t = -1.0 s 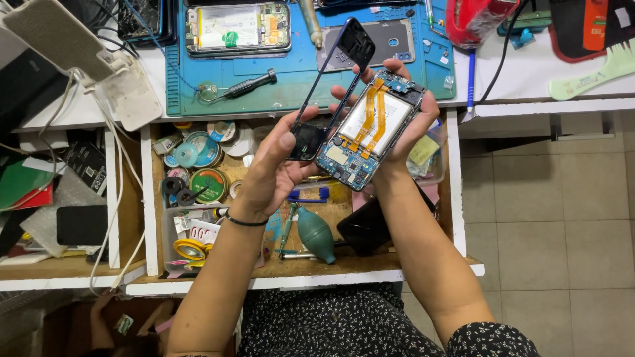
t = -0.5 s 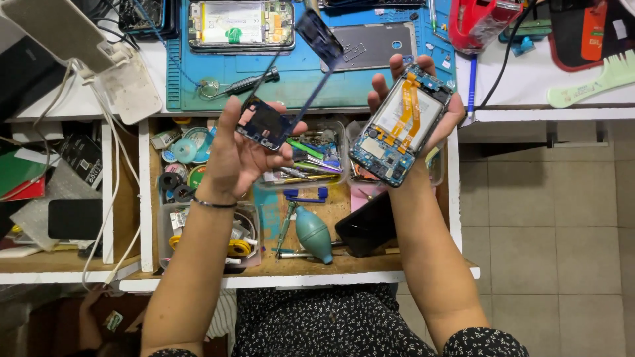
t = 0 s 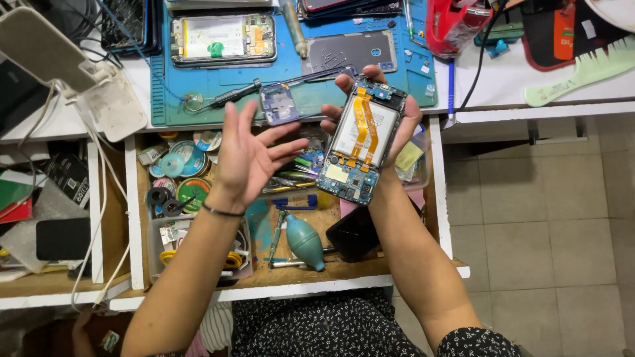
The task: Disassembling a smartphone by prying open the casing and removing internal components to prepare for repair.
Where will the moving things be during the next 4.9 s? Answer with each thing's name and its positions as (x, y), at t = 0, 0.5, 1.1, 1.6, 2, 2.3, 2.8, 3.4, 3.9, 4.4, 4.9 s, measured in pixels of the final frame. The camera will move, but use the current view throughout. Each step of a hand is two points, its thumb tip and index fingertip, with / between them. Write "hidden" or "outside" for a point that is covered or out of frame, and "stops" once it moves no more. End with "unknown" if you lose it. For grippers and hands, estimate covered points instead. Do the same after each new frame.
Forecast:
opened smartphone with orange flex cables: (363, 140) (358, 136) (270, 134) (321, 102) (302, 104) (308, 90) (312, 90) (311, 91) (314, 89) (309, 91) (302, 99)
left hand: (226, 106)/(253, 101) (279, 180)/(311, 162) (174, 73)/(226, 57) (285, 135)/(290, 103) (265, 129)/(264, 98) (295, 155)/(262, 106) (288, 143)/(279, 124) (291, 151)/(284, 129) (287, 151)/(253, 94) (282, 142)/(279, 125) (281, 150)/(271, 119)
right hand: (406, 97)/(368, 74) (415, 112)/(393, 61) (344, 107)/(248, 136) (348, 102)/(321, 82) (308, 113)/(292, 117) (321, 104)/(308, 102) (326, 109)/(308, 101) (328, 109)/(311, 105) (300, 145)/(309, 105) (301, 156)/(303, 107) (301, 159)/(298, 114)

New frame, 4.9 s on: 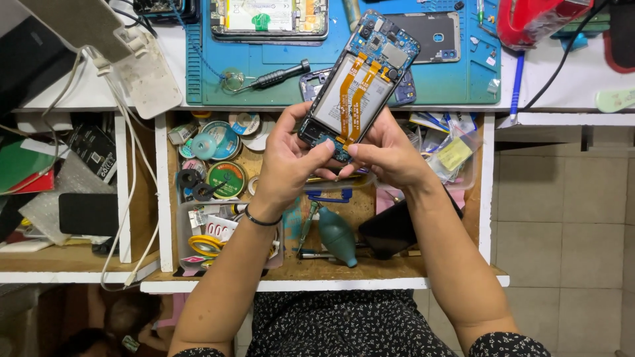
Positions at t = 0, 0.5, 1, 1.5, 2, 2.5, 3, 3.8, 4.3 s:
opened smartphone with orange flex cables: (358, 88) (364, 88) (373, 96) (373, 95) (371, 95) (350, 81) (346, 82) (343, 85) (353, 93)
left hand: (332, 143)/(321, 108) (331, 146)/(320, 108) (334, 154)/(332, 112) (330, 155)/(331, 112) (341, 159)/(330, 111) (328, 146)/(311, 101) (329, 142)/(309, 97) (328, 143)/(310, 99) (334, 151)/(318, 104)
right hand: (349, 154)/(349, 103) (362, 112)/(356, 103) (377, 102)/(378, 98) (383, 103)/(382, 87) (378, 105)/(379, 92) (340, 148)/(343, 99) (335, 146)/(337, 98) (333, 149)/(336, 95) (370, 111)/(362, 87)

